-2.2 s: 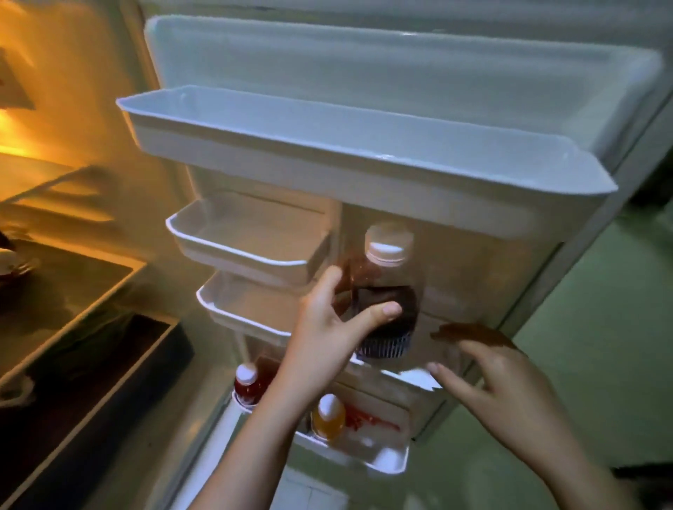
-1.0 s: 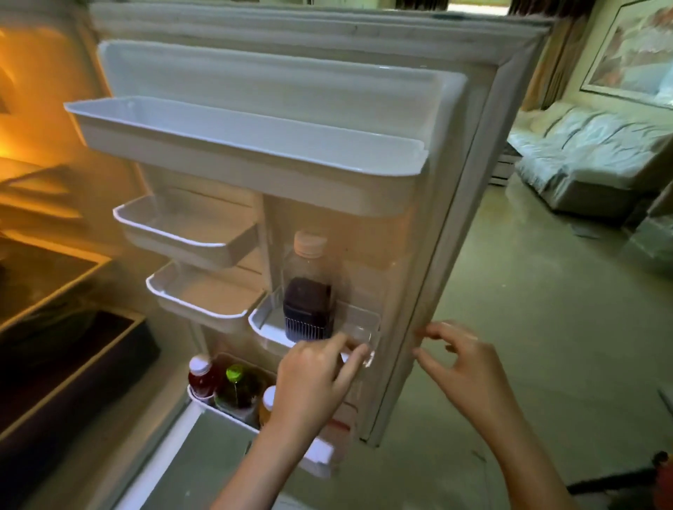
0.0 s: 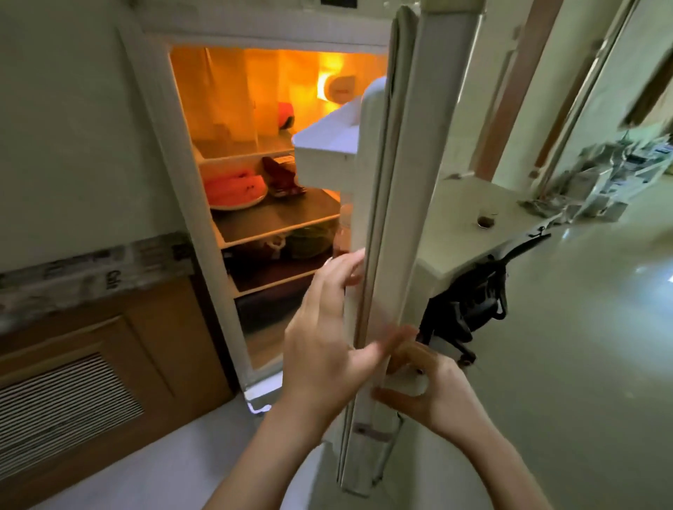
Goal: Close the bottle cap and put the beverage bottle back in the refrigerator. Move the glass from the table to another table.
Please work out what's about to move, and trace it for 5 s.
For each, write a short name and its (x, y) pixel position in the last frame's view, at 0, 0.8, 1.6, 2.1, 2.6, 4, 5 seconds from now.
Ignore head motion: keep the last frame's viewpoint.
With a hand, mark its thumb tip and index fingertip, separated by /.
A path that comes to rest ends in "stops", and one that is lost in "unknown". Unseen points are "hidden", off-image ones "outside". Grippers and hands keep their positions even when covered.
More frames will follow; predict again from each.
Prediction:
refrigerator door: (387, 226) (325, 197) (199, 373) stops
left hand: (412, 324)/(359, 247) (212, 231)/(189, 216) (213, 222)/(181, 196) (385, 329)/(381, 321) (531, 366)/(522, 352) (550, 229)/(543, 228) (508, 199)/(499, 205)
right hand: (374, 395)/(390, 376) (231, 339)/(243, 339) (249, 326)/(251, 322) (427, 383)/(425, 363) (630, 435)/(623, 419) (604, 231)/(595, 230) (503, 207)/(489, 198)

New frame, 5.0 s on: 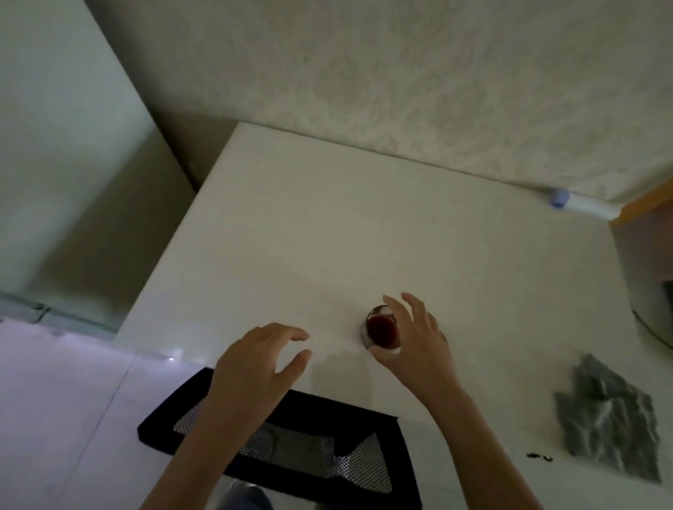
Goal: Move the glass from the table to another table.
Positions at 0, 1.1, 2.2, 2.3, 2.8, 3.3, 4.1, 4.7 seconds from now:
small drinking glass with dark drink: (381, 329) (296, 347) outside outside hidden hidden hidden hidden
left hand: (309, 353)/(310, 338) (102, 481)/(107, 456) unknown
right hand: (373, 344)/(386, 296) (275, 383)/(258, 340) outside outside unknown

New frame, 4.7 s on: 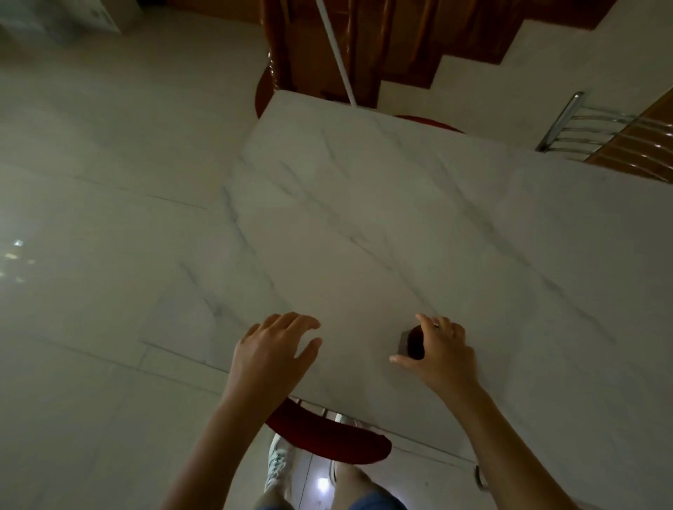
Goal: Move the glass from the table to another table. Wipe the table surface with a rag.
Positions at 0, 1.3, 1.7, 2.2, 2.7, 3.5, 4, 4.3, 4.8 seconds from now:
left hand: (320, 340)/(318, 326) outside outside unknown
right hand: (391, 355)/(420, 313) outside outside unknown

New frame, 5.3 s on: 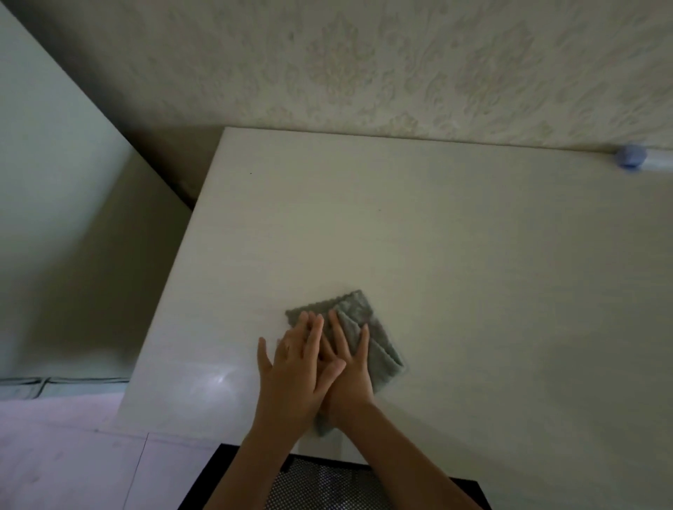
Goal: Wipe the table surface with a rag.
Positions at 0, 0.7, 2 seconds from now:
gray-green rag: (347, 347) (602, 365) outside
left hand: (338, 353)/(316, 320) (455, 353)/(418, 345) (556, 392)/(555, 357)
right hand: (298, 389)/(298, 328) (569, 347)/(574, 318) outside

